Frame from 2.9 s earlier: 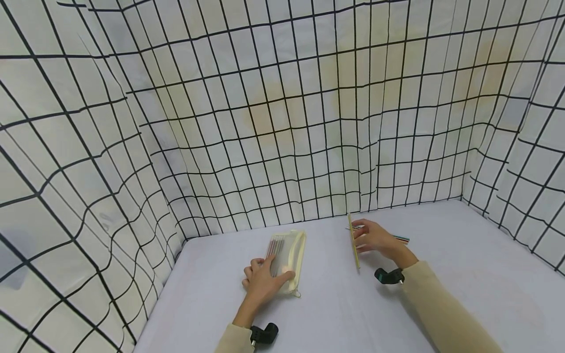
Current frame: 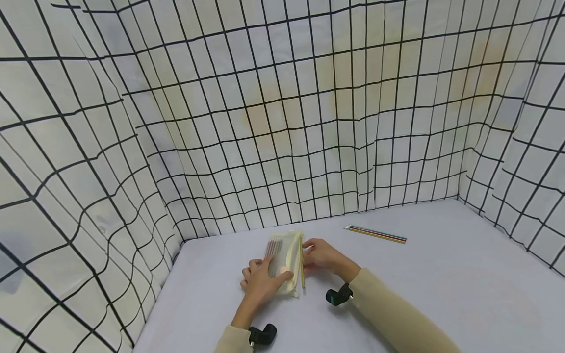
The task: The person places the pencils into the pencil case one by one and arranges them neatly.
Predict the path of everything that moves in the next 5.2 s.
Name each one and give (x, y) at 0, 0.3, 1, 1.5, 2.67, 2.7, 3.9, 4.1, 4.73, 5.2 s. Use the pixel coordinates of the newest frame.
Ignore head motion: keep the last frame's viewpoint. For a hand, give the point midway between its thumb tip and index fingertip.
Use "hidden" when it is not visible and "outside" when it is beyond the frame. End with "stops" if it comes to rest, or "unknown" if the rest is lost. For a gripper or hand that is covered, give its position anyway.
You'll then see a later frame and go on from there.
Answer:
right hand: (290, 254) (288, 253) (288, 252) (305, 243) (353, 228) (354, 228) (363, 236) (364, 238) (360, 238) (356, 236)

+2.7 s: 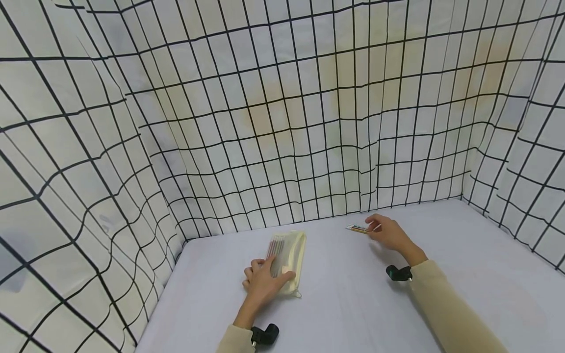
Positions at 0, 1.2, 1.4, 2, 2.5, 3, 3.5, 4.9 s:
yellow pencil: (376, 236) (376, 238) (377, 239) (376, 241) (373, 237) (372, 238) (369, 240) (352, 245)
right hand: (356, 228) (366, 236) (366, 238) (363, 239) (358, 236) (356, 234) (351, 232) (337, 234)

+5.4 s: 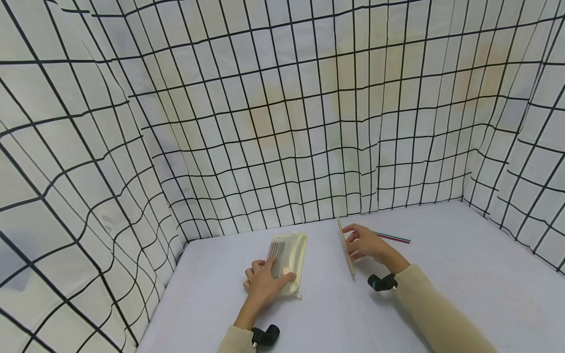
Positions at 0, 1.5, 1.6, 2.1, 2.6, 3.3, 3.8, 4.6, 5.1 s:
yellow pencil: (346, 249) (316, 265) (313, 266) (303, 267) (298, 265) hidden hidden hidden hidden
right hand: (332, 240) (303, 257) (301, 257) (292, 254) (288, 254) (296, 254) (319, 241) (348, 232) (362, 228)

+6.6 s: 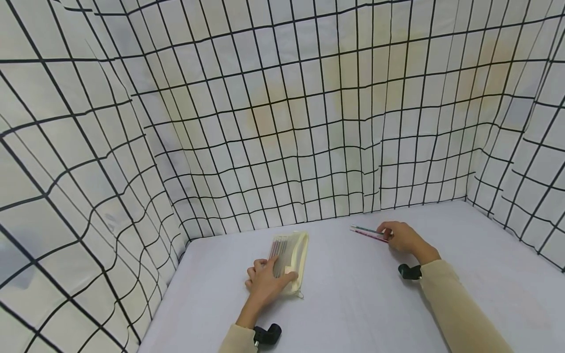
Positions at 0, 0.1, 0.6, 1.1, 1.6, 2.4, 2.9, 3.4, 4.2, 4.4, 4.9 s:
red striped pencil: (380, 239) (380, 239) (381, 240) (380, 240) (375, 239) (365, 243) (358, 244) (352, 245) (342, 254) (338, 256) (329, 262)
right hand: (372, 237) (372, 238) (371, 241) (368, 240) (362, 239) (351, 241) (344, 238) (339, 237) (327, 245) (324, 247) (315, 252)

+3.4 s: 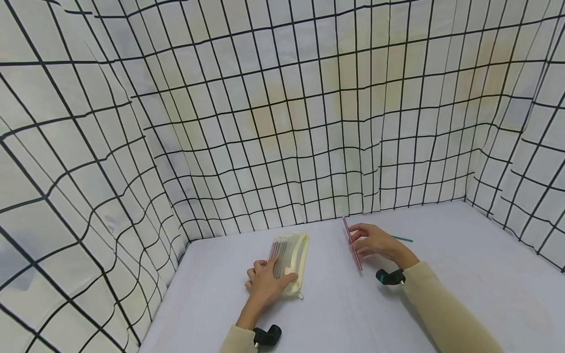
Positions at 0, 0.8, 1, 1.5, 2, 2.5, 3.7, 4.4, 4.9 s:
red striped pencil: (352, 246) (341, 255) (338, 257) (328, 263) (316, 266) (307, 266) hidden hidden hidden
right hand: (338, 238) (327, 246) (324, 248) (315, 253) (303, 257) (294, 255) (297, 253) (326, 236) (339, 235)

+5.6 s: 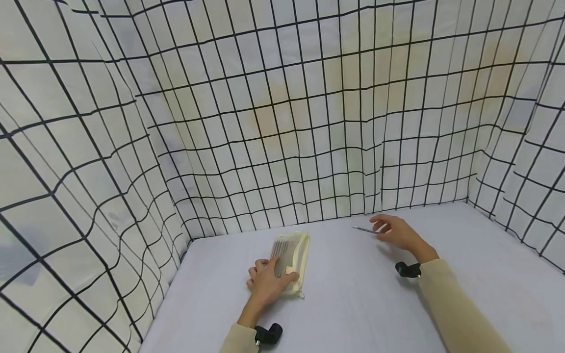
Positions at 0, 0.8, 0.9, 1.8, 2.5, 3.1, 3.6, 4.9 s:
teal pencil: (383, 234) (383, 234) (383, 234) (385, 239) (381, 237) (378, 237) (374, 237) (355, 242)
right hand: (362, 229) (375, 231) (375, 232) (375, 239) (369, 238) (363, 237) (360, 238) (342, 236)

